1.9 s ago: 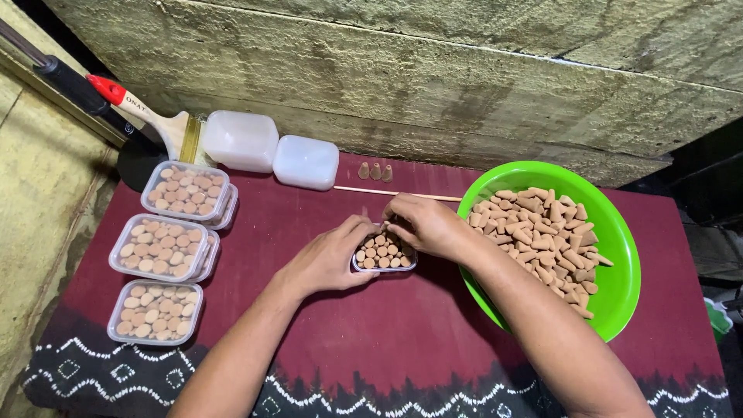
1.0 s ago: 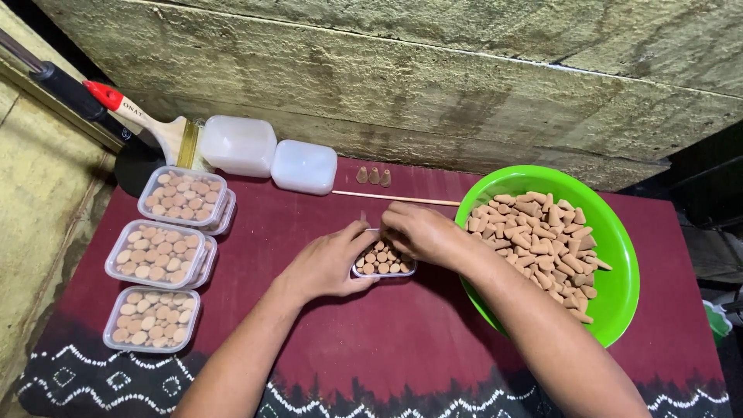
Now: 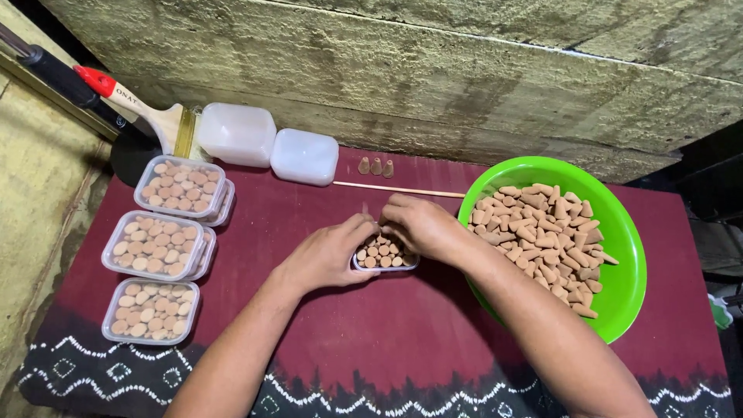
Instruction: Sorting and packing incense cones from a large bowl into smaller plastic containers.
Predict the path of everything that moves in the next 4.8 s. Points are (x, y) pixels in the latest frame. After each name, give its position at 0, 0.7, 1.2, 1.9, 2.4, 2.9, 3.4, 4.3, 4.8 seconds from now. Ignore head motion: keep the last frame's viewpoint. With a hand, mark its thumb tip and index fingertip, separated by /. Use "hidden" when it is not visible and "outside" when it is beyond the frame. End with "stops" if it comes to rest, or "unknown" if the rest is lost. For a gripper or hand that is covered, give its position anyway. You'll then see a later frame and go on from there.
small clear plastic container of incense cones: (384, 248) (386, 250) (384, 232) (382, 237) (384, 238) (382, 227) (381, 218) (377, 216) (375, 240)
left hand: (373, 277)/(377, 233) (372, 278)/(382, 229) (372, 261)/(379, 205) (366, 225)/(369, 209) (367, 224)/(369, 212) (376, 240)/(375, 188) (359, 229)/(357, 179) (367, 230)/(357, 184) (347, 216)/(366, 210)
right hand: (388, 231)/(389, 225) (387, 233)/(390, 226) (382, 211)/(376, 206) (378, 217)/(372, 212) (379, 220)/(374, 213) (385, 205)/(377, 198) (388, 198)/(378, 193) (387, 198)/(373, 187) (385, 224)/(393, 226)

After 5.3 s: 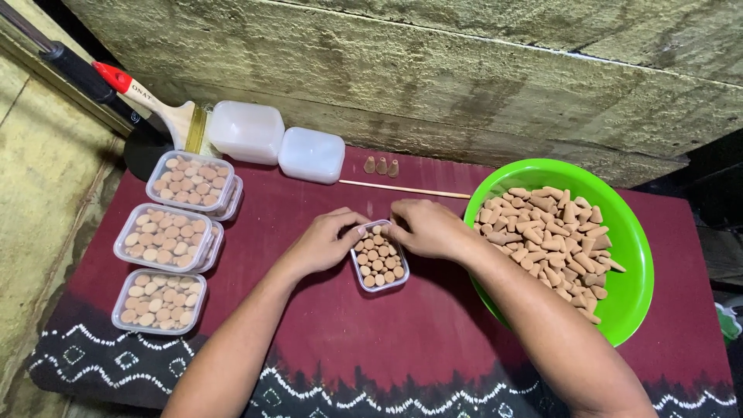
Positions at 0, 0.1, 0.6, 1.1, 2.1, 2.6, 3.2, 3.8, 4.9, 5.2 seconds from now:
small clear plastic container of incense cones: (378, 255) (386, 262) (388, 268) (388, 269) (399, 268) stops
left hand: (362, 229)/(372, 227) (370, 235)/(379, 232) (376, 245)/(377, 240) (373, 246)/(376, 240) (370, 247)/(385, 222) (383, 262)/(390, 252) (379, 267)/(392, 257) (374, 263)/(385, 253) (378, 255)/(392, 236) (378, 256)/(393, 239)
right hand: (385, 229)/(399, 230) (388, 228)/(397, 227) (387, 241)/(392, 234) (395, 244)/(397, 234) (390, 244)/(394, 231) (394, 243)/(395, 233) (390, 248)/(392, 236) (397, 241)/(396, 233) (499, 265)/(504, 250) (553, 253)/(555, 243)

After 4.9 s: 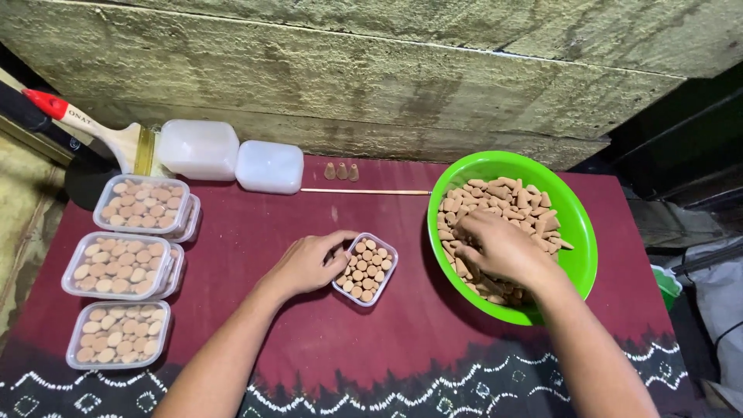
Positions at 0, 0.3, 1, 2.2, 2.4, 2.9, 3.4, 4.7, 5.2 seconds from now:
small clear plastic container of incense cones: (365, 269) (365, 269) (365, 269) (366, 269) (365, 270) (366, 270) (367, 269) (359, 302) (359, 302)
tan incense cone: hidden hidden hidden hidden hidden (539, 211) (562, 228) hidden hidden
left hand: (345, 257)/(357, 237) (345, 258)/(358, 240) (348, 256)/(360, 239) (349, 255)/(361, 240) (348, 256)/(360, 241) (348, 254)/(360, 239) (348, 258)/(366, 233) (347, 288)/(372, 265) (346, 287)/(371, 266)
right hand: (460, 251)/(462, 237) (505, 234)/(506, 225) (524, 234)/(522, 210) (538, 205)/(532, 197) (543, 208)/(539, 200) (545, 218)/(539, 198) (551, 233)/(559, 219) (369, 281)/(363, 273) (367, 280)/(358, 275)

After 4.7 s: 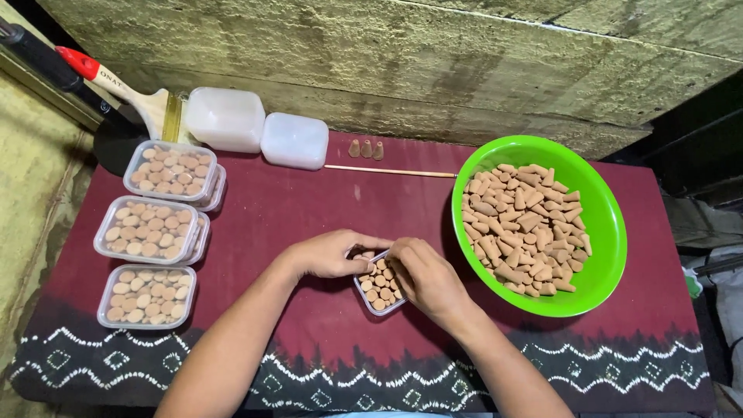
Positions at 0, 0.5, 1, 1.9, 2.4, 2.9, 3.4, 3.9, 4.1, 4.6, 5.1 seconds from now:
small clear plastic container of incense cones: (381, 282) (381, 283) (381, 283) (386, 262) (387, 246) (383, 249) (385, 251) (381, 243) (380, 245) (380, 247) (383, 231)
left hand: (370, 268)/(395, 246) (370, 267)/(395, 247) (372, 266)/(396, 246) (367, 251)/(387, 233) (370, 233)/(386, 217) (375, 239)/(378, 225) (377, 241)/(378, 227) (372, 233)/(374, 219) (372, 232)/(376, 217) (382, 233)/(376, 213) (374, 218)/(374, 195)
right hand: (392, 262)/(387, 254) (391, 261)/(382, 256) (388, 264)/(386, 257) (401, 252)/(405, 225) (386, 233)/(391, 212) (386, 234)/(390, 222) (386, 233)/(390, 225) (398, 226)/(390, 212) (390, 232)/(385, 211) (382, 232)/(382, 215) (411, 214)/(397, 204)

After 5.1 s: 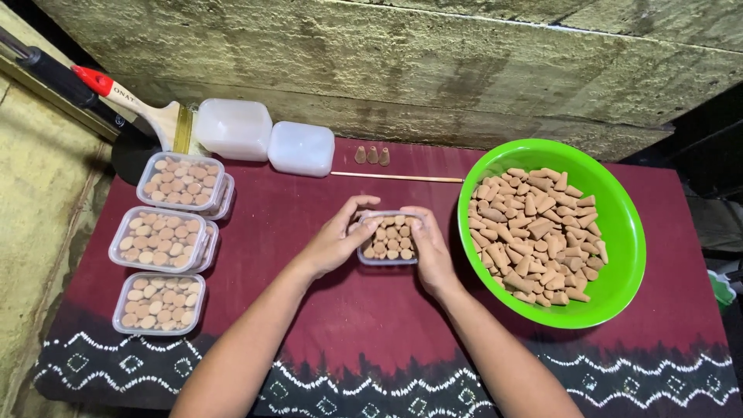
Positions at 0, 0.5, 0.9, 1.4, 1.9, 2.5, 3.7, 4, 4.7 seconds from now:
small clear plastic container of incense cones: (389, 238) (398, 230) (396, 226) (396, 224) (397, 223) (392, 231) (370, 262) (371, 257) (374, 257)
left hand: (378, 226)/(379, 202) (382, 240)/(386, 200) (383, 240)/(383, 196) (379, 236)/(379, 194) (382, 235)/(376, 193) (381, 237)/(382, 198) (352, 248)/(368, 240) (363, 238)/(362, 234) (357, 257)/(372, 246)
right hand: (417, 221)/(403, 210) (410, 230)/(415, 200) (393, 243)/(412, 195) (396, 237)/(412, 194) (390, 244)/(427, 187) (386, 248)/(401, 202) (400, 254)/(374, 237) (404, 257)/(374, 237) (401, 260)/(373, 236)

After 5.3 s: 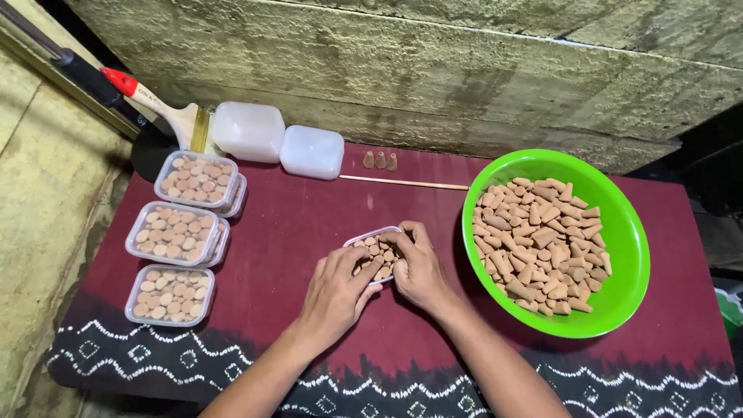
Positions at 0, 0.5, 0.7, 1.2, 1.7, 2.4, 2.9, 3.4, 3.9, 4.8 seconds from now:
small clear plastic container of incense cones: (374, 255) (379, 259) (387, 261) (397, 251) stops
left hand: (379, 284)/(378, 262) (371, 290)/(376, 237) (368, 288)/(388, 234) (395, 278)/(411, 218) (506, 283)/(519, 260) (526, 226)/(541, 210) (550, 276)/(565, 241) (580, 313)/(594, 290) (541, 235)/(546, 217) (487, 184)/(495, 160)
right hand: (405, 263)/(385, 237) (408, 267)/(385, 242) (414, 275)/(400, 245) (531, 301)/(527, 283) (566, 252)/(577, 216) (617, 280)/(597, 272) (626, 284)/(603, 275) (650, 304)/(641, 280) (645, 303)/(631, 280) (522, 276)/(524, 254)

